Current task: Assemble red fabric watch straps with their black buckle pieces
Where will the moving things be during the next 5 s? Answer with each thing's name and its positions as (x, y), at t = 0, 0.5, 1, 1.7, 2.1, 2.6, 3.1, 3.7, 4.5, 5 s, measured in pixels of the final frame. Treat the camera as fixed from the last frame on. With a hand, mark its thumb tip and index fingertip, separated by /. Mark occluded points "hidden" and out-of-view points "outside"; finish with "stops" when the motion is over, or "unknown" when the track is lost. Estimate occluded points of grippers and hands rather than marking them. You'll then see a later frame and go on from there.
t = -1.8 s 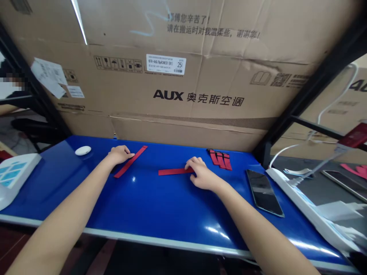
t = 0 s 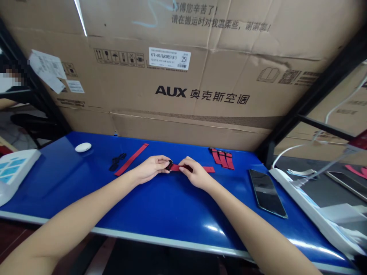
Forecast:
red fabric watch strap: (189, 169) (183, 170) (199, 167) (197, 170) (195, 173) (184, 170) (179, 171) (180, 165) (177, 160) (176, 165)
black buckle piece: (170, 165) (176, 168) (191, 162) hidden hidden hidden hidden (179, 162) (176, 160) hidden
black buckle piece: (116, 160) (116, 160) (127, 157) (145, 152) (172, 167) (177, 167) hidden hidden (169, 159) hidden
left hand: (172, 164)/(171, 162) (175, 172)/(174, 165) (134, 151)/(129, 151) (150, 152)/(148, 151) (173, 166)/(175, 161) (178, 175)/(178, 167) (174, 172)/(178, 167) (179, 171)/(180, 168) (168, 159)/(165, 158) (177, 164)/(176, 161)
right hand: (181, 167)/(179, 171) (178, 165)/(175, 166) (185, 161)/(186, 163) (183, 162)/(185, 165) (181, 167)/(181, 171) (176, 169)/(177, 168) (180, 171)/(184, 174) (186, 164)/(185, 162) (187, 162)/(186, 162) (179, 167)/(179, 171)

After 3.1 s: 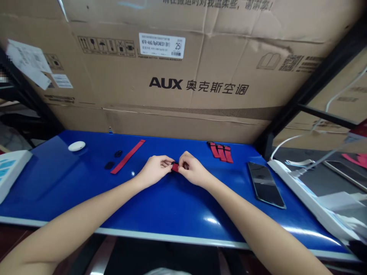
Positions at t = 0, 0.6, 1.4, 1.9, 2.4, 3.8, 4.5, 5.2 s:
red fabric watch strap: (177, 167) (178, 161) (175, 156) (173, 161) (175, 172) (174, 162) (179, 164) (174, 159)
black buckle piece: hidden hidden (165, 156) hidden hidden hidden hidden (174, 150)
left hand: (172, 168)/(175, 163) (176, 167)/(177, 164) (165, 155)/(162, 154) (174, 160)/(173, 157) (180, 174)/(180, 172) (176, 170)/(170, 160) (173, 163)/(167, 159) (173, 168)/(177, 167)
right hand: (178, 167)/(182, 170) (183, 160)/(182, 158) (184, 157)/(184, 157) (177, 163)/(177, 167) (177, 177)/(179, 179) (175, 169)/(174, 160) (176, 169)/(175, 161) (180, 167)/(182, 154)

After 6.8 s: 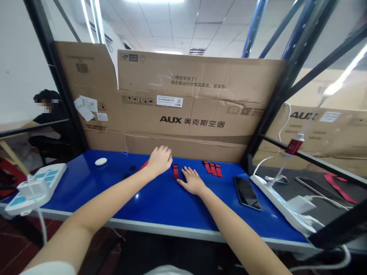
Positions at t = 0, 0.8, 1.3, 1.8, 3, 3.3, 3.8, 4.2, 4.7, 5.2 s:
red fabric watch strap: (175, 172) (199, 166) (202, 167) stops
red fabric watch strap: (144, 164) (161, 171) (170, 174) (178, 181) (185, 179) (184, 179) (181, 179) (193, 177) (187, 181) (188, 181)
black buckle piece: (175, 169) (198, 164) (201, 165) stops
black buckle piece: (175, 166) (198, 162) stops
black buckle piece: (132, 168) (132, 168) (132, 168) hidden (168, 175) (169, 175) hidden hidden hidden hidden
black buckle piece: (127, 176) (127, 176) (127, 176) (127, 176) (127, 176) (127, 176) (127, 176) (144, 175) (166, 174) (171, 175)
left hand: (171, 155)/(171, 155) (161, 176)/(162, 171) (164, 170)/(169, 166) (140, 167)/(137, 168) (170, 174)/(171, 173) (171, 173)/(170, 172) (171, 177)/(170, 172) unknown
right hand: (177, 180)/(182, 169) (198, 174)/(198, 168) (175, 177)/(176, 173) (177, 182)/(175, 177) (174, 176)/(174, 177) (172, 175)/(173, 176) (170, 176)/(169, 175) (181, 168)/(181, 169) (173, 176)/(174, 177) (174, 175)/(175, 177)

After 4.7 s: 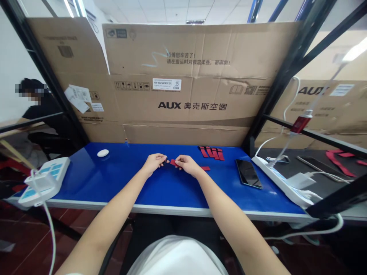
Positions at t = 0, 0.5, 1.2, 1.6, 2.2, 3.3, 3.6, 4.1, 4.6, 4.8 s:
red fabric watch strap: (189, 166) (190, 166) (181, 163) (178, 164) (175, 164) (171, 158) (172, 160) (174, 165) stops
left hand: (169, 156)/(167, 158) (172, 159)/(172, 157) (172, 161)/(171, 158) (175, 164)/(174, 160) (175, 164)/(175, 161) (164, 156)/(162, 157) (169, 155)/(165, 156) (174, 161)/(173, 159) (176, 168)/(176, 164) (176, 165)/(176, 162)
right hand: (174, 162)/(176, 163) (175, 162)/(177, 163) (176, 161)/(177, 162) (173, 162)/(174, 161) (176, 164)/(179, 165) (179, 160)/(179, 158) (175, 160)/(175, 163) (173, 164)/(175, 168) (175, 170)/(176, 171) (174, 165)/(177, 166)

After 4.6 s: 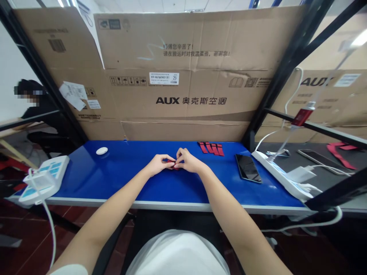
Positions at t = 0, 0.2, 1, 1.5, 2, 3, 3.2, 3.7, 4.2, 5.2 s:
red fabric watch strap: (173, 164) (173, 164) (172, 155) (174, 156) (172, 158) (177, 159) stops
left hand: (175, 164)/(175, 161) (175, 161)/(175, 159) (174, 158)/(170, 153) (172, 158)/(170, 155) (167, 159)/(166, 156) (175, 167)/(179, 163) (176, 166)/(179, 161) (171, 163)/(167, 155) stops
right hand: (174, 167)/(175, 168) (173, 162)/(176, 163) (172, 161)/(171, 153) (172, 161)/(172, 155) (174, 162)/(173, 156) (184, 163)/(180, 157) (181, 163)/(181, 156) (178, 166)/(181, 155) unknown

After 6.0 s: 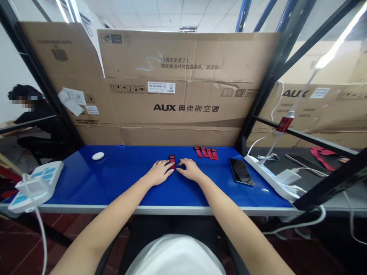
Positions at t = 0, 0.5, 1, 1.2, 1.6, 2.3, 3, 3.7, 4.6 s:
red fabric watch strap: (198, 152) (198, 152) (198, 152) (198, 152) (198, 152) (198, 152) (193, 154) (175, 164) (176, 169)
red fabric watch strap: (172, 162) (173, 169) (176, 167) (177, 168) (181, 163) (179, 171) (154, 165) stops
black buckle piece: (197, 150) (197, 150) (197, 150) (197, 150) (197, 150) (197, 150) (193, 153) (179, 163) hidden
black buckle piece: (197, 147) (197, 147) (197, 147) (197, 147) (197, 147) (197, 147) (193, 150) (183, 162) hidden
black buckle piece: (172, 159) hidden hidden hidden hidden hidden hidden (136, 163) (136, 163)
black buckle piece: (172, 156) hidden hidden hidden hidden hidden hidden (134, 170) (134, 170)
left hand: (173, 170)/(173, 163) (177, 173)/(176, 167) (178, 172)/(179, 166) (178, 172)/(179, 167) (179, 172)/(178, 168) (175, 165)/(174, 171) (149, 158)/(147, 155) (170, 164)/(170, 160) (177, 174)/(178, 169)
right hand: (177, 168)/(178, 165) (176, 171)/(176, 169) (181, 165)/(183, 165) (178, 167)/(182, 168) (185, 160)/(186, 162) (178, 159)/(182, 161) (185, 163)/(184, 158) (184, 165)/(179, 161) (176, 170)/(178, 169)

